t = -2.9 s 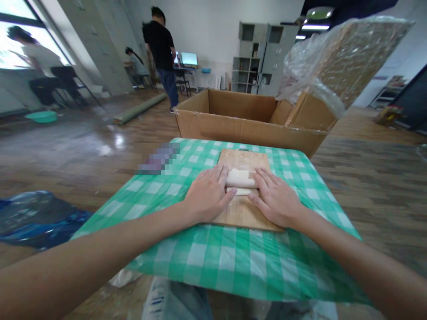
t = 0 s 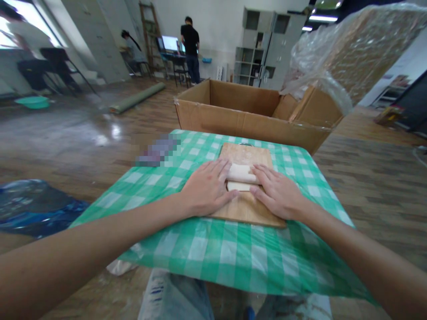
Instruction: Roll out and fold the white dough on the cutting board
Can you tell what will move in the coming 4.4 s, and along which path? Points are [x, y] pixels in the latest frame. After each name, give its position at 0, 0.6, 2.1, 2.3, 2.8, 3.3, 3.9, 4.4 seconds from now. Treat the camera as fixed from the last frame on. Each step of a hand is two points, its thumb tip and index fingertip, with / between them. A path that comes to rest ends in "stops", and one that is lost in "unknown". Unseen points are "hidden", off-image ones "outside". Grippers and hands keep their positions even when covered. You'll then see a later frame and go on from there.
white dough sheet: [240, 177] [243, 179] [244, 178] [245, 178] [245, 162] [243, 166] [240, 180] [242, 183]
wooden rolling pin: [242, 178] [240, 193] [271, 206] [314, 184] [290, 194] [290, 189] stops
left hand: [239, 192]/[232, 166] [233, 230]/[232, 186] [239, 192]/[242, 183] [240, 191]/[240, 189] [237, 160]/[238, 161] [242, 158]/[241, 158] [233, 164]/[233, 163] [234, 168]/[235, 167]
right hand: [251, 189]/[251, 170] [253, 230]/[255, 187] [302, 216]/[292, 213] [334, 206]/[325, 197] [290, 191]/[284, 182] [247, 152]/[243, 162] [249, 167]/[252, 173] [255, 164]/[258, 166]

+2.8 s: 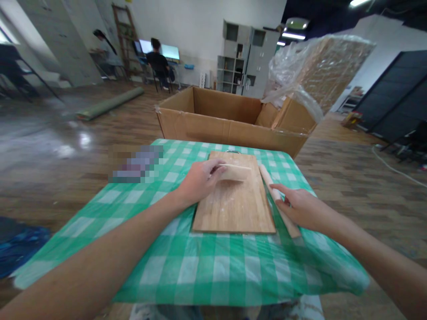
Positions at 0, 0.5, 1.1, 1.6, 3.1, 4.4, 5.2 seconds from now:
white dough sheet: [234, 172] [232, 175] [230, 188] stops
wooden rolling pin: [278, 199] [278, 198] [278, 198] [278, 198] [231, 177] [228, 178] [232, 186]
left hand: [226, 169]/[227, 170] [231, 168]/[230, 167] [222, 173]/[221, 172] [223, 178]/[224, 176] [225, 169]/[223, 167] [221, 167]/[219, 163] [222, 177]/[221, 169]
right hand: [278, 196]/[272, 187] [235, 161]/[232, 171] [238, 175]/[241, 181] [243, 172]/[247, 173] [237, 174]/[232, 170] [233, 174]/[233, 166] [237, 190]/[239, 175]

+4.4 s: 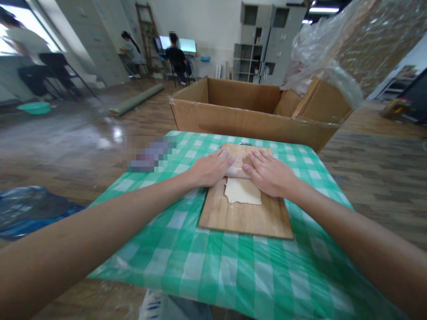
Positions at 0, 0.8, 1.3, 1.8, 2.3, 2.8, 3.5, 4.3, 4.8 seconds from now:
wooden rolling pin: [238, 172] [242, 182] [244, 170] [246, 167] [244, 183] [246, 166] [245, 186] [245, 172] [248, 183]
left hand: [233, 160]/[231, 156] [232, 172]/[232, 162] [238, 161]/[237, 160] [238, 156]/[236, 153] [239, 178]/[234, 162] [242, 155]/[238, 153] [238, 189]/[231, 170] [234, 166]/[231, 164] [242, 181]/[236, 162]
right hand: [245, 169]/[245, 160] [248, 186]/[252, 170] [256, 170]/[253, 166] [256, 164]/[253, 160] [254, 190]/[259, 169] [256, 165]/[252, 163] [255, 193]/[257, 171] [253, 170]/[249, 165] [253, 195]/[259, 173]

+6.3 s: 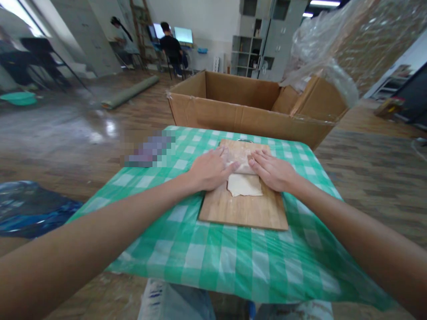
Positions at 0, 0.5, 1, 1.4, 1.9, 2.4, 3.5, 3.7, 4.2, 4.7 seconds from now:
wooden rolling pin: [244, 169] [242, 176] [243, 185] [245, 168] [244, 176] [242, 195] [243, 202] [246, 199] [246, 183] [246, 195]
left hand: [239, 165]/[230, 159] [235, 175]/[231, 161] [236, 201]/[230, 172] [236, 163]/[236, 161] [235, 181]/[231, 164] [231, 226]/[227, 188] [230, 228]/[230, 194] [233, 205]/[232, 179] [238, 176]/[231, 163] [240, 202]/[233, 175]
right hand: [250, 165]/[247, 159] [252, 186]/[257, 166] [252, 212]/[257, 175] [254, 166]/[249, 160] [252, 190]/[256, 168] [254, 241]/[258, 196] [265, 244]/[261, 201] [267, 206]/[262, 180] [259, 175]/[253, 164] [266, 197]/[261, 177]

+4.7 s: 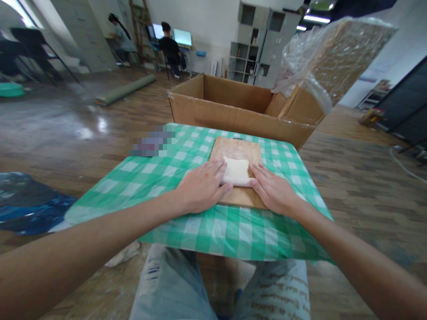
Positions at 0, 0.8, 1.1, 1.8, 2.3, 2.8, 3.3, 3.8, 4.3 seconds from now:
wooden rolling pin: [236, 181] [227, 191] [257, 180] [260, 139] [238, 168] [235, 167] [234, 166] [236, 175] [234, 164]
left hand: [230, 186]/[226, 166] [219, 157]/[218, 153] [231, 176]/[227, 165] [236, 160]/[234, 162] [211, 138]/[215, 137] [230, 157]/[225, 157] [227, 155]/[226, 154] [232, 178]/[223, 160] [229, 153]/[230, 151]
right hand: [252, 183]/[249, 168] [250, 196]/[252, 195] [278, 194]/[278, 191] [249, 158]/[255, 165] [251, 172]/[258, 177] [242, 161]/[243, 152] [241, 159]/[241, 152] [242, 184]/[248, 164] [238, 153]/[242, 145]

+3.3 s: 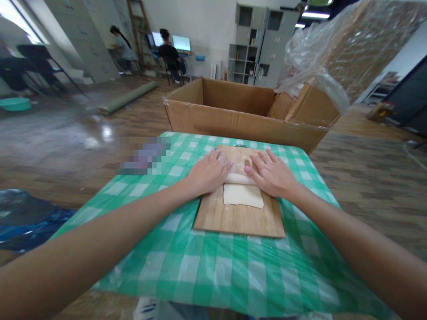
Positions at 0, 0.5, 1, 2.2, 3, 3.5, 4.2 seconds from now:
wooden rolling pin: [239, 179] [242, 193] [238, 176] [238, 179] [238, 175] [241, 186] [238, 171]
left hand: [231, 167]/[230, 165] [238, 198]/[226, 174] [233, 164]/[234, 161] [234, 167]/[228, 158] [233, 163]/[229, 156] [237, 189]/[228, 168] [238, 159]/[232, 153]
right hand: [247, 172]/[247, 162] [250, 206]/[255, 178] [244, 165]/[247, 153] [243, 173]/[244, 161] [246, 174]/[243, 161] [251, 199]/[249, 176] [247, 168]/[242, 162]

